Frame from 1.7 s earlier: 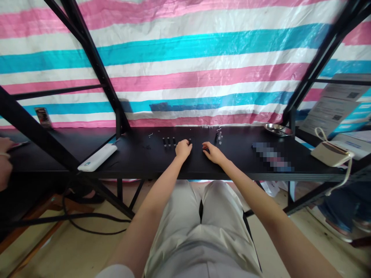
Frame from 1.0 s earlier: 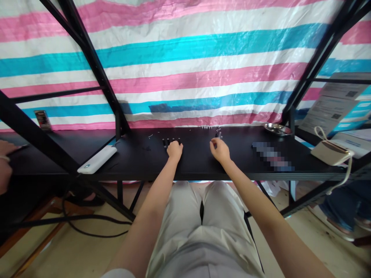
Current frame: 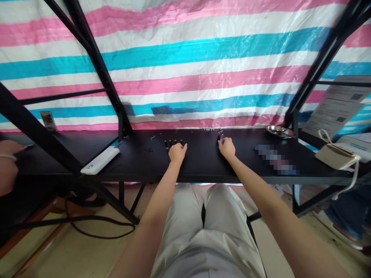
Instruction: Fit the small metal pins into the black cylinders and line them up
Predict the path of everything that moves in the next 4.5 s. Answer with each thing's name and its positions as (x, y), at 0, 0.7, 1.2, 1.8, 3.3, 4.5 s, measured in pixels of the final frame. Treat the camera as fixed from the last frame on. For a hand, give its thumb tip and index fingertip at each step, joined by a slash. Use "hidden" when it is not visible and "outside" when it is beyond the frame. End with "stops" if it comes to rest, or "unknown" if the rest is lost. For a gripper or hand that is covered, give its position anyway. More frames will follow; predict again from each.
black cylinder with metal tip: (221, 139) (219, 138) (202, 145) (199, 148) (198, 145) (196, 147)
left hand: (186, 145)/(183, 149) (195, 148)/(191, 154) (199, 151)/(201, 144) (196, 151)/(199, 146) (195, 147)/(196, 145) (196, 148)/(195, 143)
right hand: (219, 142)/(222, 142) (218, 140)/(219, 138) (202, 146)/(203, 145) (198, 151)/(198, 147) (204, 148)/(200, 144) (200, 149)/(199, 147)

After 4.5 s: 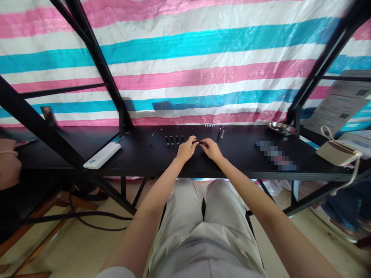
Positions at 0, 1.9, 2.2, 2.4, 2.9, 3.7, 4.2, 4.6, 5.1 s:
black cylinder with metal tip: (198, 142) (187, 138) stops
black cylinder with metal tip: (222, 134) (222, 134) (222, 134) (220, 134) (209, 139) (200, 145) (198, 141) stops
right hand: (202, 145)/(200, 143) (222, 143)/(225, 142) (217, 140)/(221, 137) (215, 138)/(219, 137) (207, 143)/(210, 144) (201, 148)/(201, 148) (202, 146)/(202, 146) stops

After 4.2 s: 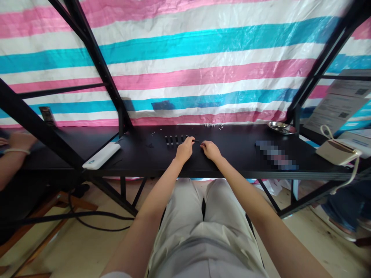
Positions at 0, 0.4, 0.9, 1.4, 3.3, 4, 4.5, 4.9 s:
black cylinder with metal tip: (198, 141) (199, 142) (199, 142) (200, 142) (191, 139) stops
left hand: (193, 143)/(196, 140) (195, 143)/(197, 140) (195, 143)/(198, 140) (195, 144)/(199, 141) (179, 138)/(184, 136) (201, 152)/(205, 146) stops
right hand: (201, 146)/(201, 146) (202, 146)/(202, 147) (203, 146)/(202, 147) (203, 145)/(202, 146) (190, 143)/(192, 142) (212, 148)/(211, 143) (214, 148)/(212, 144) (215, 149)/(212, 145)

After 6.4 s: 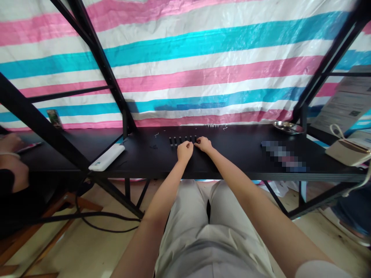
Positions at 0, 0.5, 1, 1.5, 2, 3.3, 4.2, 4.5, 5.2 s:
black cylinder with metal tip: (195, 139) (200, 144) (201, 145) (202, 143) (207, 141) (202, 147) (225, 136) stops
left hand: (191, 143)/(192, 148) (194, 145)/(195, 145) (199, 146)/(199, 144) (196, 145)/(196, 142) (194, 144)/(194, 142) (201, 148)/(199, 146) (201, 150)/(199, 151) (200, 150)/(199, 151) (192, 145)/(191, 136)
right hand: (195, 144)/(196, 142) (199, 147)/(201, 148) (204, 148)/(204, 148) (207, 142)/(205, 142) (213, 138)/(211, 140) (201, 149)/(203, 151) (224, 138)/(224, 137) (226, 139)/(225, 140) (222, 145)/(228, 139)

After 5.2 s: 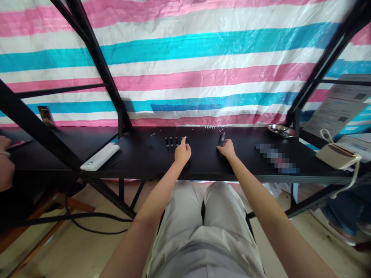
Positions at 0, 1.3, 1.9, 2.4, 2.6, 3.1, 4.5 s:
black cylinder with metal tip: (187, 141) (202, 146) (203, 146) (202, 146) stops
left hand: (189, 146)/(187, 138) (201, 146)/(200, 144) (200, 145)/(200, 144) (199, 144)/(199, 148) (199, 143)/(199, 149) (198, 142)/(198, 151) (202, 149)/(204, 147)
right hand: (218, 147)/(224, 141) (209, 147)/(207, 150) (210, 147)/(209, 149) (210, 147)/(209, 149) (210, 147)/(209, 149) (209, 147)/(208, 149) (208, 150)/(205, 150)

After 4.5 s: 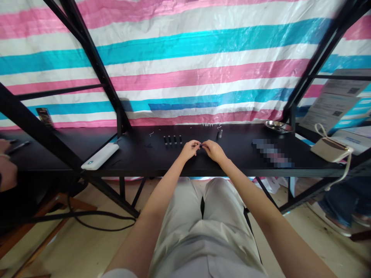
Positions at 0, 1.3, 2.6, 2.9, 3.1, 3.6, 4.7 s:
black cylinder with metal tip: (180, 139) (180, 139) (180, 139) (180, 139) (179, 138) (182, 139) (193, 139)
black cylinder with metal tip: (201, 145) (219, 135) stops
right hand: (204, 147)/(202, 147) (218, 138)/(218, 138) (219, 141)/(221, 141) (219, 144)/(219, 144) (217, 144)/(217, 146) (215, 144)/(215, 147) (208, 144)/(208, 143)

